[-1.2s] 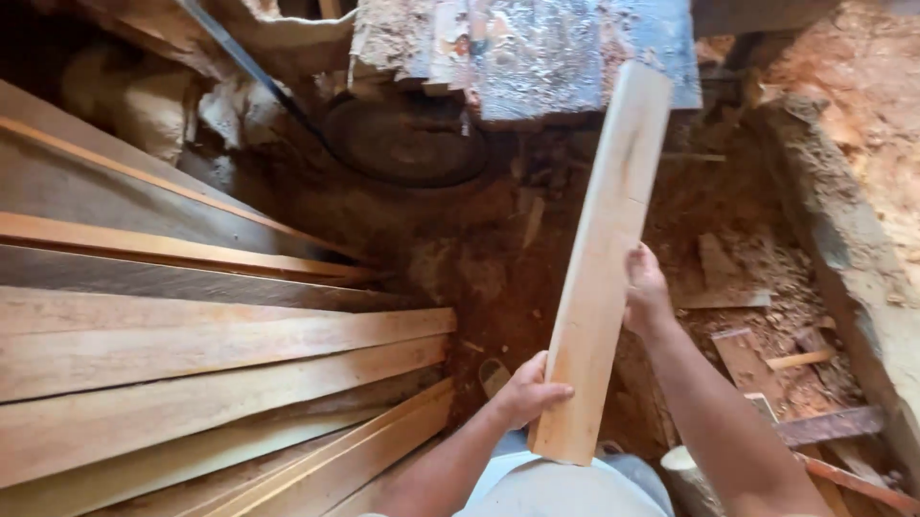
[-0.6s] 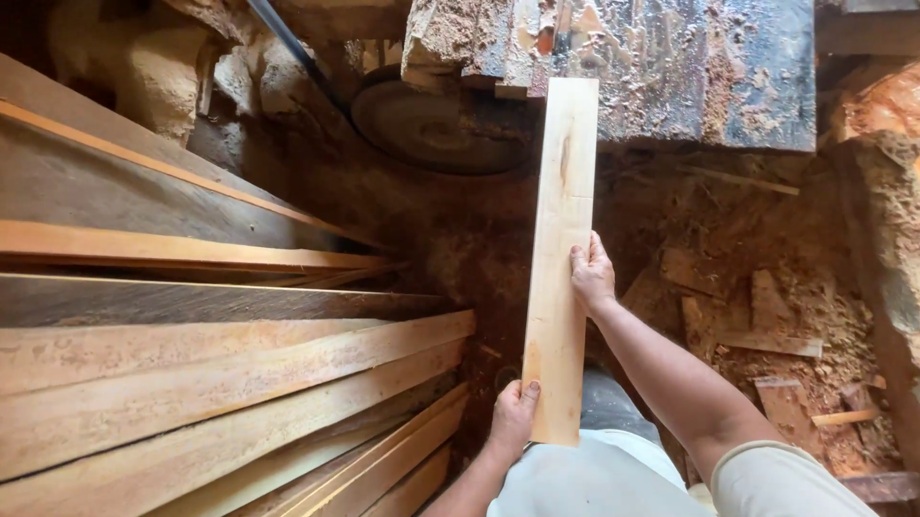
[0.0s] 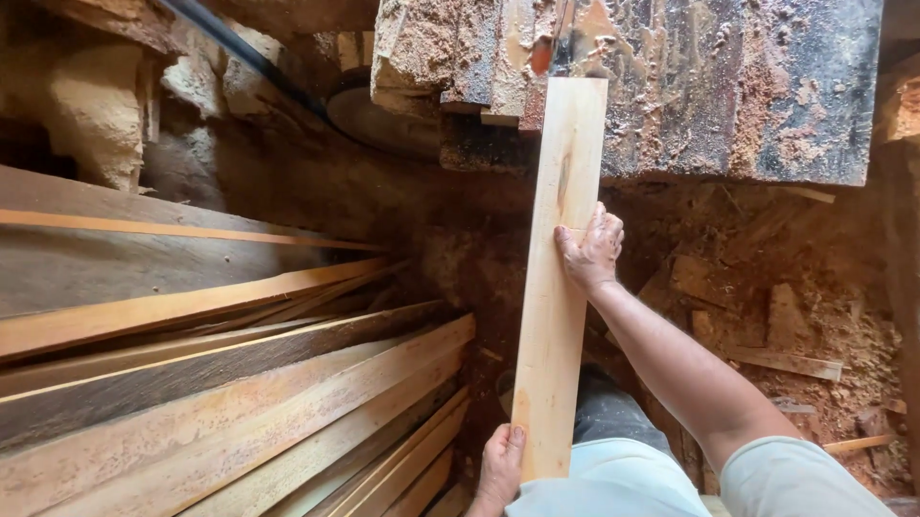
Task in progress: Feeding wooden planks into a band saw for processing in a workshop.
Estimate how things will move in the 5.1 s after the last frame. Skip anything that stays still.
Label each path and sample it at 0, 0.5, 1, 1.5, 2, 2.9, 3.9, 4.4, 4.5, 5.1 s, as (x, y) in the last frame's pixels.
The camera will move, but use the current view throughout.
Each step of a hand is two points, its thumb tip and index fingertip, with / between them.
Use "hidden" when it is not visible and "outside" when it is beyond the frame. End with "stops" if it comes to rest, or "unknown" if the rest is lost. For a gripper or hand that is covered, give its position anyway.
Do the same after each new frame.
pale wooden plank: (559, 273) (564, 253) (565, 246) (566, 235) (568, 211) (573, 165) (579, 104) (576, 94) (575, 89) (579, 79)
left hand: (521, 429)/(522, 448) (525, 408)/(527, 425) (529, 401)/(532, 417) (529, 388)/(530, 404) (531, 361)/(533, 376) (538, 307)/(539, 325) (545, 241)/(545, 261) (548, 261)/(536, 250) (548, 278)/(534, 254) (557, 264)/(533, 239)
right hand: (559, 230)/(605, 205) (562, 207)/(608, 184) (564, 199)/(609, 177) (566, 179)/(607, 166) (569, 149)/(605, 147) (577, 95)/(611, 99) (586, 29)/(619, 33) (564, 154)/(606, 99) (554, 261)/(588, 182) (569, 273)/(585, 183)

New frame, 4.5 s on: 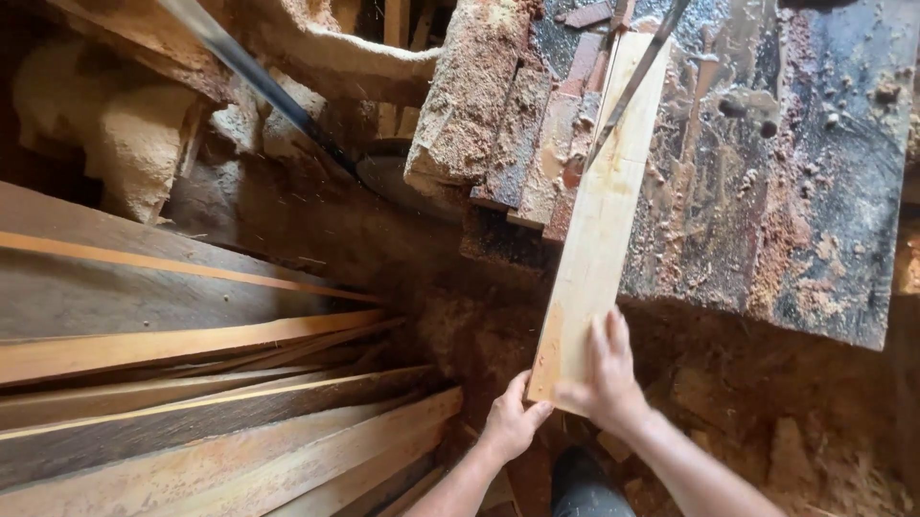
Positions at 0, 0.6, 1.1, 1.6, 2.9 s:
pale wooden plank: (601, 220) (605, 208) (612, 177) (618, 143) (640, 75)
left hand: (549, 404)/(537, 371) (560, 385)/(539, 351) (570, 350)/(549, 318) (576, 309)/(557, 284) (573, 202)/(576, 215)
right hand: (557, 382)/(603, 311) (570, 395)/(598, 308) (573, 357)/(608, 275) (576, 316)/(616, 236) (589, 226)/(641, 149)

